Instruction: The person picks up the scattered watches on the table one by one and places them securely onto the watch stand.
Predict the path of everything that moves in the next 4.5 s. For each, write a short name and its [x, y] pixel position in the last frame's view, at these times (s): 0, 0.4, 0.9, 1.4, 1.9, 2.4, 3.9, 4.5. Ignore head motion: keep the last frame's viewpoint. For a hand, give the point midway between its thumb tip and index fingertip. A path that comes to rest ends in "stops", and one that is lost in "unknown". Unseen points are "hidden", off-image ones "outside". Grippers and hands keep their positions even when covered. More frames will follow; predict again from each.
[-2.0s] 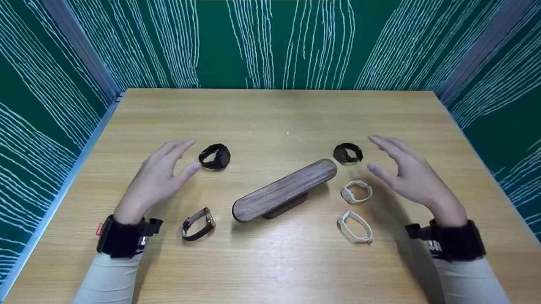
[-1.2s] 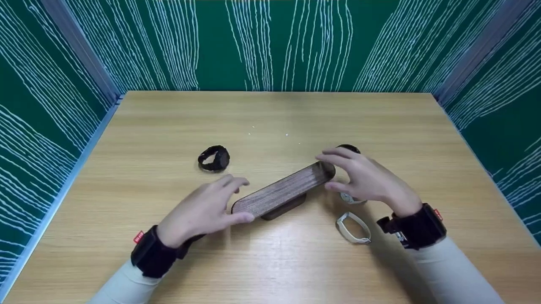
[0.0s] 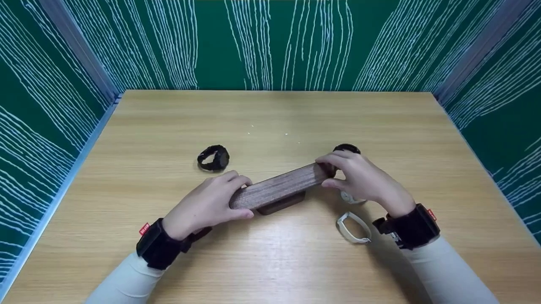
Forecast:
dark wooden watch stand: [283, 187] [281, 182] [280, 176] [280, 175] [281, 177] [281, 177] [283, 182] [283, 182]
left hand: [263, 199] [260, 189] [257, 178] [257, 173] [258, 175] [257, 176] [223, 165] [222, 166]
right hand: [330, 172] [331, 170] [331, 172] [332, 174] [334, 177] [333, 177] [338, 162] [339, 162]

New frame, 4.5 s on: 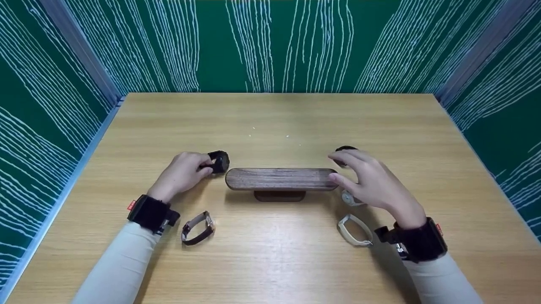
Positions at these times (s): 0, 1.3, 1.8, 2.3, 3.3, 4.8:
chunky black digital sports watch: [217, 162] [258, 151] [287, 172] [291, 174] [292, 174] [334, 156]
left hand: [223, 169] [261, 160] [287, 176] [292, 176] [291, 171] [259, 167]
right hand: [340, 164] [322, 160] [311, 167] [312, 172] [314, 175] [354, 163]

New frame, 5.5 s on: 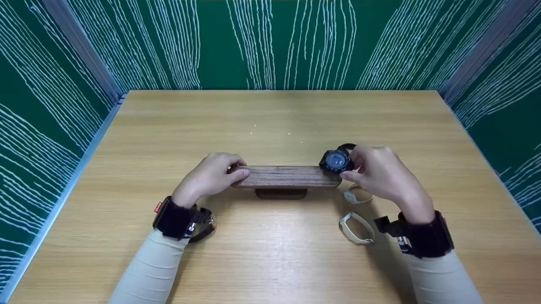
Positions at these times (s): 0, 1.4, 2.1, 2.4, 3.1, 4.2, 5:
chunky black digital sports watch: [336, 161] [329, 172] [322, 173] [318, 173] [313, 173] [304, 173] [299, 173]
right hand: [356, 170] [347, 185] [338, 188] [334, 187] [328, 186] [319, 187] [314, 187]

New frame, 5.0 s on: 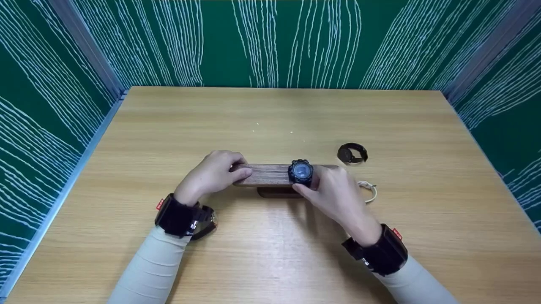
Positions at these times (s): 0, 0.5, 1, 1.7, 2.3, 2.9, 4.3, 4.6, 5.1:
slim black analog watch: [353, 154] [353, 154] [353, 154] [353, 154] [353, 154] [353, 154] [353, 154] [349, 155] [346, 163]
left hand: [260, 170] [261, 170] [261, 170] [261, 170] [261, 170] [261, 162] [286, 167] stops
right hand: [316, 186] [314, 188] [312, 188] [311, 188] [312, 189] [339, 165] [367, 159] [364, 163] [364, 167]

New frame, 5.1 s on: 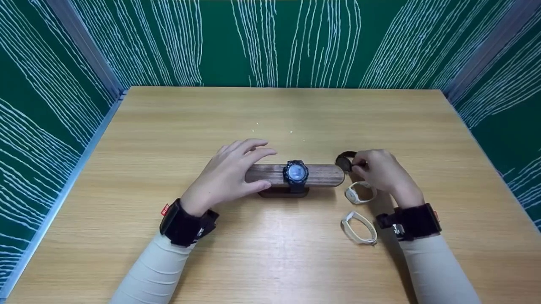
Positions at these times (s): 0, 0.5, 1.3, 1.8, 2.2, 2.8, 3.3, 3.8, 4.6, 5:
slim black analog watch: [346, 161] [345, 151] [313, 159] [291, 177] stops
left hand: [284, 166] [281, 161] [286, 157] [295, 169] [293, 172] stops
right hand: [364, 166] [364, 155] [336, 164] [316, 180] [315, 179] [314, 181] [313, 177] [312, 175] [309, 175] [308, 176]

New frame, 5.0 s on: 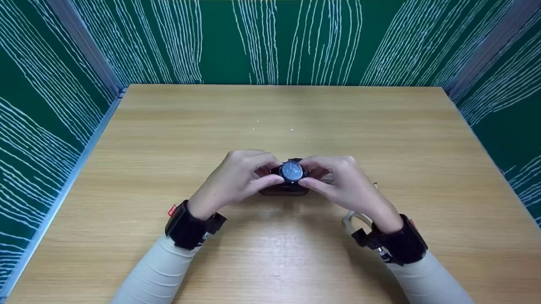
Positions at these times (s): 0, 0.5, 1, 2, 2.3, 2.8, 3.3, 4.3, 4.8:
slim black analog watch: [292, 171] [291, 171] [291, 172] [271, 158] [253, 147] [240, 144] [237, 153] [240, 163] [243, 166]
left hand: [293, 173] [293, 173] [294, 174] [274, 161] [257, 149] [244, 147] [243, 156] [246, 168] [249, 174]
right hand: [309, 174] [309, 172] [310, 172] [329, 159] [337, 157] [336, 166] stops

